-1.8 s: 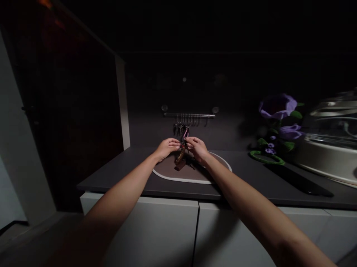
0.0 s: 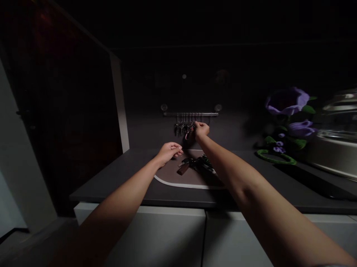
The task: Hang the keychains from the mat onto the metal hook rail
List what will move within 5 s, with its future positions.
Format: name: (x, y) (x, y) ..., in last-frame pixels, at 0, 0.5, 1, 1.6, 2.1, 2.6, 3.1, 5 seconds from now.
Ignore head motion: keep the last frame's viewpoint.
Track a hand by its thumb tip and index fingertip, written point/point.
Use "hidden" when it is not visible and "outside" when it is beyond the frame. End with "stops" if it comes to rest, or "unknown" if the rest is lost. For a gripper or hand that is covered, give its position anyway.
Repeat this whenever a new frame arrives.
brown leather tag keychain: (184, 168) (184, 168) (184, 168) (184, 168) (185, 164) (185, 161) (188, 160) (195, 133)
left hand: (183, 147)/(181, 148) (186, 154)/(185, 151) (192, 157)/(194, 158) (188, 155)/(188, 157) (186, 146)/(186, 148) (183, 140)/(184, 142) (187, 140)/(186, 141) (189, 146)/(190, 148)
right hand: (196, 122)/(195, 123) (195, 129)/(196, 127) (198, 143)/(196, 141) (199, 148)/(193, 147) (197, 149)/(191, 148) (190, 147)/(188, 146) (190, 145)/(189, 144) (198, 121)/(197, 123)

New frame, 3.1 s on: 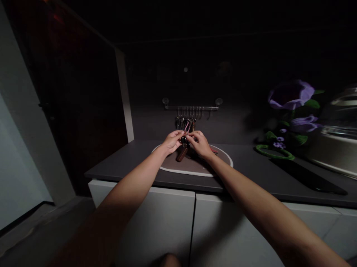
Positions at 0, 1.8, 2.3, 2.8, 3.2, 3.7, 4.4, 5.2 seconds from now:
brown leather tag keychain: (183, 150) (194, 126) (196, 128) stops
small dark key bunch: (192, 155) (192, 155) (192, 155) (192, 155) (192, 155) (192, 155) (190, 151) (189, 146)
left hand: (185, 132)/(184, 133) (187, 138)/(188, 140) (186, 138)/(187, 140) (190, 143)/(190, 143) (193, 148)/(194, 149) (194, 151)/(193, 153) (189, 145)/(189, 146) (187, 138)/(186, 139)
right hand: (187, 137)/(186, 136) (199, 115)/(197, 117) (198, 116)/(198, 120) unknown

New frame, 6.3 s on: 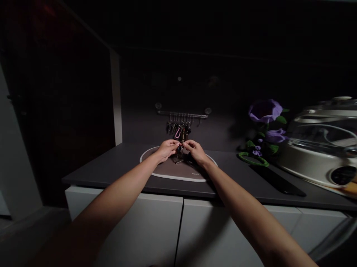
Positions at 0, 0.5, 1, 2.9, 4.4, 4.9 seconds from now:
small dark key bunch: (180, 152) (184, 149) (191, 133) stops
left hand: (181, 143)/(180, 143) (181, 146)/(180, 144) (180, 146)/(180, 148) (179, 149)/(179, 150) (189, 157)/(189, 157) (189, 149)/(188, 148)
right hand: (183, 143)/(183, 145) (189, 138)/(189, 141) (194, 125)/(194, 127) (192, 128)/(192, 127) (196, 150)/(192, 146) (195, 149)/(191, 145)

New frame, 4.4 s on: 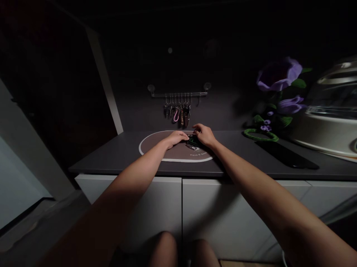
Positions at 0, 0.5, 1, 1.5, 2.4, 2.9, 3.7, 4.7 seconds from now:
black car fob keychain: (194, 141) (190, 140) (184, 138) (182, 137) (182, 137) (183, 136) (191, 115) (191, 115)
left hand: (189, 139)/(189, 139) (187, 131)/(187, 130) (186, 123)/(184, 125) (184, 119)/(183, 124) (186, 118)/(184, 123) (186, 118)/(186, 121) (179, 120)/(180, 124) (180, 121)/(181, 124)
right hand: (196, 131)/(192, 127) (194, 130)/(191, 126) (188, 131)/(188, 125) (195, 121)/(193, 122) (189, 124)/(188, 124) (189, 123)/(190, 125) (196, 100)/(195, 102) (196, 104)/(195, 105)

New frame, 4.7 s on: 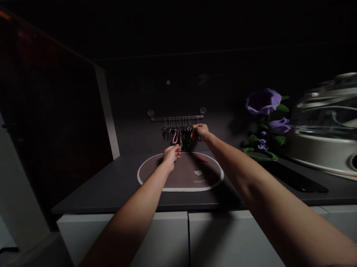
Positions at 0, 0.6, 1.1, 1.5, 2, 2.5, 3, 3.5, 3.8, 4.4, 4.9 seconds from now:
red tag keychain: (203, 159) (203, 159) (203, 159) (199, 160) (197, 160) (192, 159) (191, 159) (192, 157) (198, 148) (201, 129) (200, 129)
left hand: (179, 144)/(180, 147) (184, 149)/(185, 149) (190, 154)/(190, 154) (191, 158)/(190, 158) (190, 160)/(190, 159) (189, 156)/(189, 157) (189, 151)/(187, 152) (192, 151)/(190, 151) (191, 152)/(190, 152) (191, 155)/(188, 156) (191, 154)/(189, 157)
right hand: (193, 126)/(193, 127) (195, 131)/(195, 127) (199, 156)/(198, 156) (198, 158)/(195, 156) (196, 158)/(195, 159) (190, 156)/(191, 156) (191, 153)/(191, 153) (192, 151)/(194, 151) (199, 141)/(200, 143) (199, 121)/(201, 127) (198, 122)/(200, 126)

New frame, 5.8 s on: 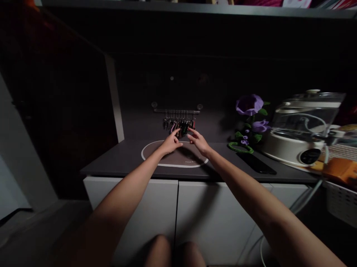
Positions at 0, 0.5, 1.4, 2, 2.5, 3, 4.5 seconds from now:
brown leather tag keychain: (181, 129) (181, 129) (181, 129) hidden hidden (177, 152) hidden
black car fob keychain: (186, 126) (186, 126) (186, 126) (183, 127) (183, 114) (181, 144) (170, 152)
pink carabiner keychain: (174, 126) (174, 126) (174, 126) (176, 126) (178, 111) (171, 144) hidden
metal key set: (165, 123) (165, 123) (165, 123) hidden hidden (168, 140) hidden
left hand: (183, 145)/(179, 129) (169, 158)/(157, 135) (172, 121)/(168, 120) unknown
right hand: (188, 136)/(188, 128) (183, 155)/(196, 134) (192, 119)/(195, 120) (191, 120)/(189, 120) (194, 108)/(191, 109) (179, 134)/(178, 137) (184, 136)/(183, 150)

